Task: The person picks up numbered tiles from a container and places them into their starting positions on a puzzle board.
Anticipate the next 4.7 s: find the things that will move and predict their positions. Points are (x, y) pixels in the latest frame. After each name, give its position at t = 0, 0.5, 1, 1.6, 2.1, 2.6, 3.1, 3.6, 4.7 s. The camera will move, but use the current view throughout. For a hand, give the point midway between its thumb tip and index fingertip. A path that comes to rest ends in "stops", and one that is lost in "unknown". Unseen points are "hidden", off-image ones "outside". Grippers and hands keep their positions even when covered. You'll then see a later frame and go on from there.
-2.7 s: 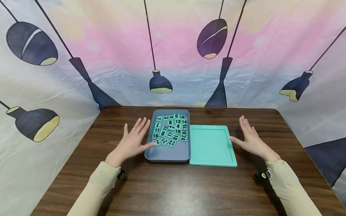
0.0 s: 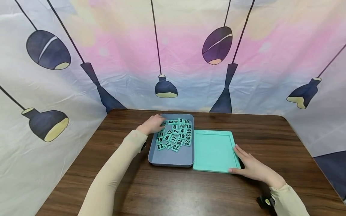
mint tile numbered 1: (164, 123) (163, 123) (164, 126) (196, 120) (207, 130) (204, 137) (200, 136) stops
left hand: (161, 124) (161, 124) (163, 122) (191, 118) (202, 128) (200, 136) (196, 135) (194, 131) (194, 121)

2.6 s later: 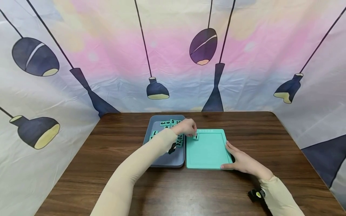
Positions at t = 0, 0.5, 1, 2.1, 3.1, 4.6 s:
left hand: (192, 135) (188, 134) (186, 131) (185, 120) (156, 128) (161, 130)

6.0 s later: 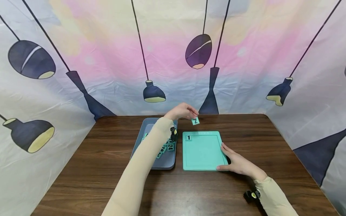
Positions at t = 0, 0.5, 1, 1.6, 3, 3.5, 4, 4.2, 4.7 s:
mint tile numbered 2: (195, 121) (200, 132) (198, 138) (195, 138) stops
left hand: (193, 116) (198, 128) (197, 134) (194, 134) (179, 125) (190, 137) (183, 129) (173, 121) (152, 122)

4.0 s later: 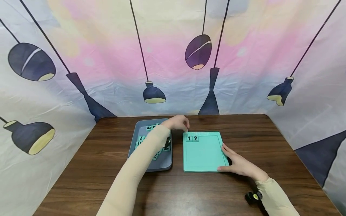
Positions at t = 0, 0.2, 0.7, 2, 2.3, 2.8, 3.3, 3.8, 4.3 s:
mint tile numbered 3: (149, 128) (149, 128) (149, 128) (149, 127) (149, 128) (148, 132) (171, 120) (196, 129) (202, 137)
left hand: (183, 130) (173, 122) (152, 122) (147, 127) (145, 129) (144, 129) (164, 118) (189, 127) (196, 134)

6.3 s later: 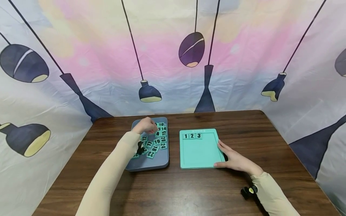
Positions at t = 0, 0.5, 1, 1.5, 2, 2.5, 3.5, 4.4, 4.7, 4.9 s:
mint tile numbered 4: (157, 134) (157, 134) (158, 134) (160, 133) (161, 133) (165, 120) (209, 129) (206, 135) stops
left hand: (151, 131) (151, 134) (152, 132) (153, 130) (155, 131) (159, 117) (204, 127) (205, 136) (202, 137) (200, 136)

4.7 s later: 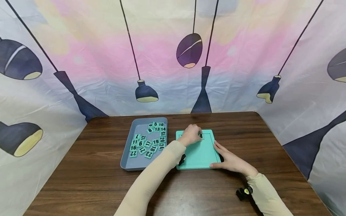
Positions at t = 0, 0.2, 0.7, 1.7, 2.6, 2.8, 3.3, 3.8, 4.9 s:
mint tile numbered 5: (155, 124) (155, 124) (155, 124) (155, 124) (157, 126) (157, 126) (161, 125) (162, 126) (194, 121)
left hand: (198, 137) (197, 137) (195, 136) (153, 118) (151, 124) (152, 124) (155, 123) (159, 121) (188, 118)

